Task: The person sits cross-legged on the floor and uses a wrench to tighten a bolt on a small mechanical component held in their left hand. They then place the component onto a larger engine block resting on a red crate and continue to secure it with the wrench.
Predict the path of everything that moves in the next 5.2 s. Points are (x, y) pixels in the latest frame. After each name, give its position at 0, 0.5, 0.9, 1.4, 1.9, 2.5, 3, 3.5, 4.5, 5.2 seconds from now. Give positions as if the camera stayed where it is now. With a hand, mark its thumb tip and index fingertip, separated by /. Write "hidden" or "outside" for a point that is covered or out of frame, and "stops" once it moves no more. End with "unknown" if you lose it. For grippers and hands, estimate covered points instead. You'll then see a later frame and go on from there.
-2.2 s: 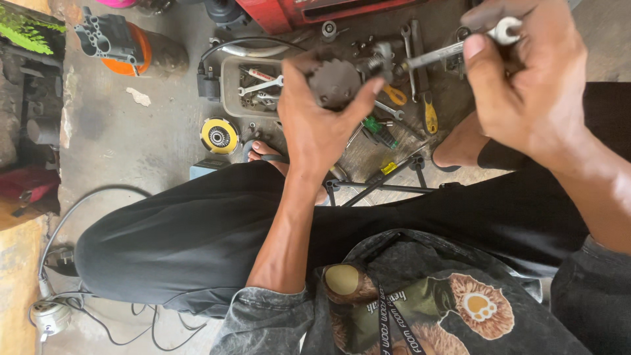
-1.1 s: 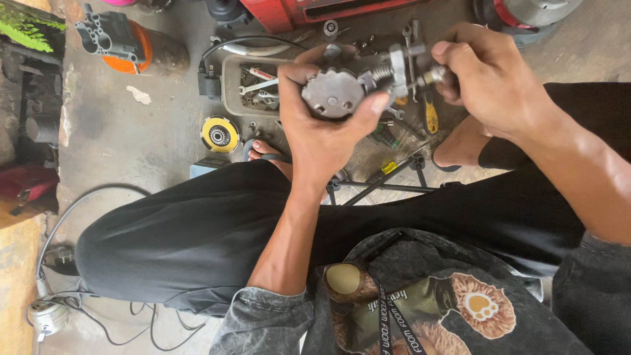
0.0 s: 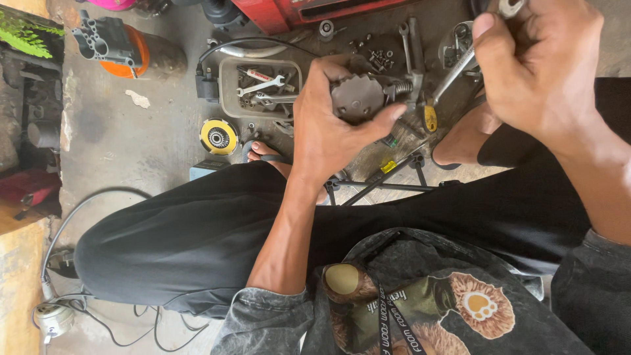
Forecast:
metal gear selector assembly with toothed wheel: (371, 96) (356, 98) (308, 72) (344, 79) (375, 101) (327, 80) (315, 70) (367, 93) (314, 76) (360, 89)
silver combination wrench: (469, 54) (448, 69) (415, 51) (460, 49) (466, 58) (431, 59) (428, 52) (463, 51) (421, 57) (456, 49)
left hand: (401, 111)/(349, 77) (384, 113)/(331, 83) (334, 67)/(285, 59) (380, 86)/(321, 71) (406, 118)/(359, 86) (353, 87)/(308, 65) (344, 68)/(298, 66) (396, 106)/(346, 75) (338, 75)/(292, 71) (389, 98)/(337, 77)
right hand: (488, 14)/(508, 41) (445, 36)/(441, 55) (425, 60)/(426, 48) (459, 40)/(460, 37) (469, 21)/(481, 53) (433, 34)/(449, 70) (435, 55)/(428, 20) (464, 24)/(488, 45) (429, 40)/(431, 74) (452, 37)/(455, 37)

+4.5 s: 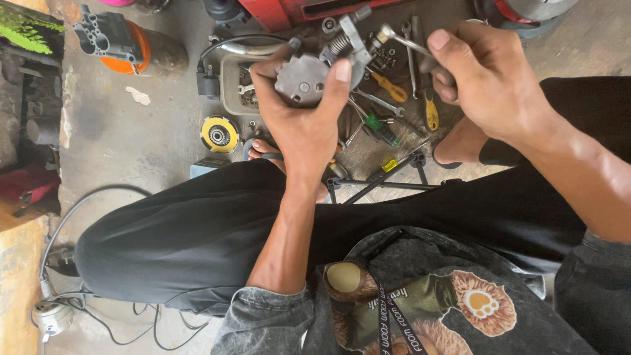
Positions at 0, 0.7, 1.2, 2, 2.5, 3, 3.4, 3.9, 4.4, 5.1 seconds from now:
metal gear selector assembly with toothed wheel: (318, 70) (364, 85) (373, 96) (311, 64) (339, 71) (378, 98) (356, 86) (317, 68) (315, 66) (377, 99)
silver combination wrench: (426, 52) (461, 45) (455, 58) (416, 48) (456, 52) (464, 60) (443, 63) (420, 46) (428, 45) (458, 61)
left hand: (343, 70)/(296, 65) (393, 94)/(341, 72) (403, 114)/(352, 82) (334, 59)/(291, 63) (371, 74)/(318, 65) (408, 113)/(364, 81) (383, 99)/(329, 78) (337, 65)/(299, 67) (344, 60)/(293, 61) (409, 114)/(362, 83)
right hand: (434, 35)/(435, 70) (457, 32)/(460, 32) (452, 37)/(449, 40) (417, 63)/(425, 75) (444, 46)/(456, 37) (462, 33)/(484, 70) (443, 32)/(451, 58) (434, 37)/(436, 69) (439, 48)/(452, 54) (457, 32)/(454, 61)

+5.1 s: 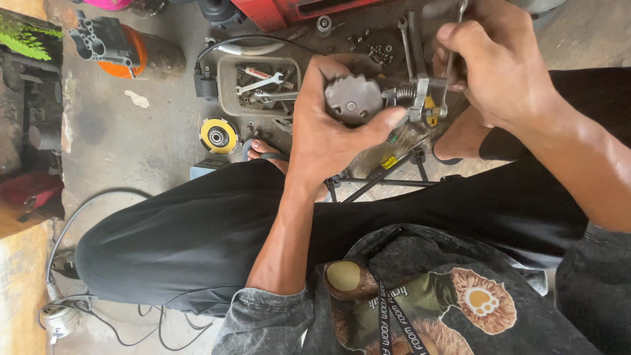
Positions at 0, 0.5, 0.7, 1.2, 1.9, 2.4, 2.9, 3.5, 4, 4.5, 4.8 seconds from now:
metal gear selector assembly with toothed wheel: (369, 99) (307, 68) (305, 64) (328, 69) (364, 93) (321, 59) (307, 67) (371, 98) (337, 89) (310, 70) (335, 78)
silver combination wrench: (452, 57) (407, 50) (409, 50) (441, 48) (436, 54) (418, 48) (422, 55) (461, 55) (426, 89) (413, 69) (447, 72)
left hand: (401, 113)/(353, 83) (326, 60)/(292, 64) (325, 55)/(290, 67) (355, 69)/(313, 65) (391, 104)/(355, 77) (337, 57)/(306, 54) (336, 53)/(302, 69) (399, 109)/(362, 82) (362, 87)/(328, 74) (328, 59)/(301, 58) (365, 72)/(324, 73)
right hand: (450, 28)/(447, 58) (415, 44)/(421, 65) (417, 64)/(417, 50) (433, 43)/(442, 37) (433, 34)/(422, 15) (427, 27)/(418, 79) (440, 73)/(433, 41) (467, 30)/outside (427, 60)/(415, 87) (428, 89)/(420, 66) (444, 84)/(439, 66)

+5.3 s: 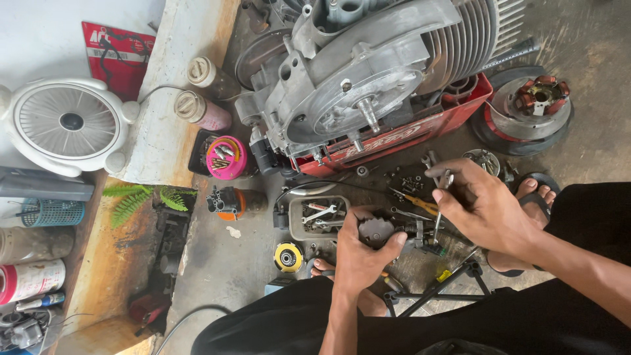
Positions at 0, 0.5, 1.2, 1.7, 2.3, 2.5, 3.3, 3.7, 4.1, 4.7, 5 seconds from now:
metal gear selector assembly with toothed wheel: (385, 232) (385, 231) (380, 224) (377, 225) (360, 222) (358, 221) (390, 228) stops
silver combination wrench: (441, 205) (439, 202) (424, 184) (425, 181) (439, 174) (435, 184) (436, 205) (437, 217) (442, 221) stops
left hand: (402, 236)/(378, 219) (400, 230)/(376, 218) (397, 221)/(369, 217) (392, 223)/(365, 218) (370, 214)/(354, 214) (362, 212)/(353, 217) (373, 212)/(385, 217) (378, 214)/(389, 221) stops
right hand: (437, 195)/(430, 175) (436, 194)/(430, 183) (419, 207)/(433, 207) (421, 206)/(418, 148) (428, 191)/(448, 136) (423, 203)/(443, 151) (417, 211)/(411, 200) (408, 217)/(401, 205) (411, 214)/(400, 208) (408, 208)/(399, 207) (409, 208)/(400, 205)

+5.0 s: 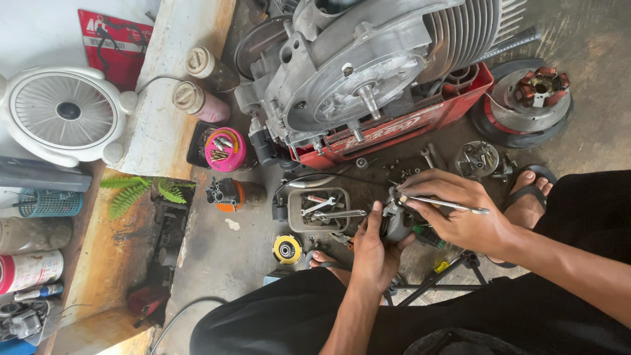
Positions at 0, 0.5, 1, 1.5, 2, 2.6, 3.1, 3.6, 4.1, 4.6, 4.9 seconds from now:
metal gear selector assembly with toothed wheel: (393, 220) (389, 217) (376, 215) (396, 220) (387, 215) (380, 211) (391, 214) (376, 214) stops
silver combination wrench: (445, 203) (443, 207) (442, 188) (443, 178) (447, 170) (452, 183) (451, 192) (439, 188) (427, 161) (414, 158) (415, 164)
left hand: (377, 203)/(389, 213) (373, 201)/(382, 211) (381, 208)/(364, 210) (412, 223)/(387, 228) (403, 219)/(373, 215) (377, 198)/(360, 196) (377, 207)/(386, 204) (376, 207)/(367, 208) (382, 203)/(367, 207) (385, 207)/(365, 208) (386, 209)/(365, 211)
right hand: (410, 196)/(401, 193) (411, 196)/(401, 195) (418, 194)/(410, 190) (428, 199)/(421, 196) (424, 191)/(423, 190) (417, 190)/(408, 182) (411, 193)/(405, 187) (413, 188)/(402, 183) (418, 191)/(411, 179) (417, 194)/(406, 167) (421, 196)/(411, 146)

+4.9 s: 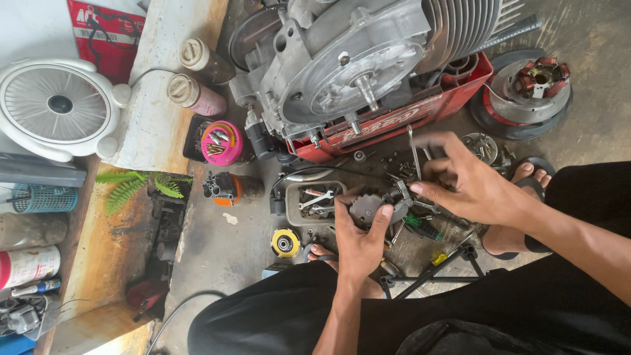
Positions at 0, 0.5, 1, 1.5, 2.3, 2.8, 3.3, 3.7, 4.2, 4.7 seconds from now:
metal gear selector assembly with toothed wheel: (378, 208) (371, 206) (370, 206) (370, 207) (365, 204) (365, 205) (370, 205) (367, 204) (368, 205) (373, 207)
silver combination wrench: (415, 156) (433, 188) hidden hidden hidden hidden hidden (444, 189) stops
left hand: (386, 201)/(364, 204) (380, 206)/(360, 193) (376, 206)/(360, 195) (373, 204)/(361, 203) (369, 202)/(356, 196) (378, 204)/(350, 202) (386, 208)/(354, 208) (372, 197)/(356, 198) (370, 197)/(354, 192) (386, 209)/(361, 204)
right hand: (421, 188)/(411, 137) (416, 209)/(412, 194) (419, 202)/(409, 188) (415, 202)/(408, 188) (410, 201)/(402, 181) (413, 192)/(400, 189) (416, 185)/(400, 176) (413, 190)/(395, 180) (416, 196)/(395, 192) (413, 197)/(411, 208)

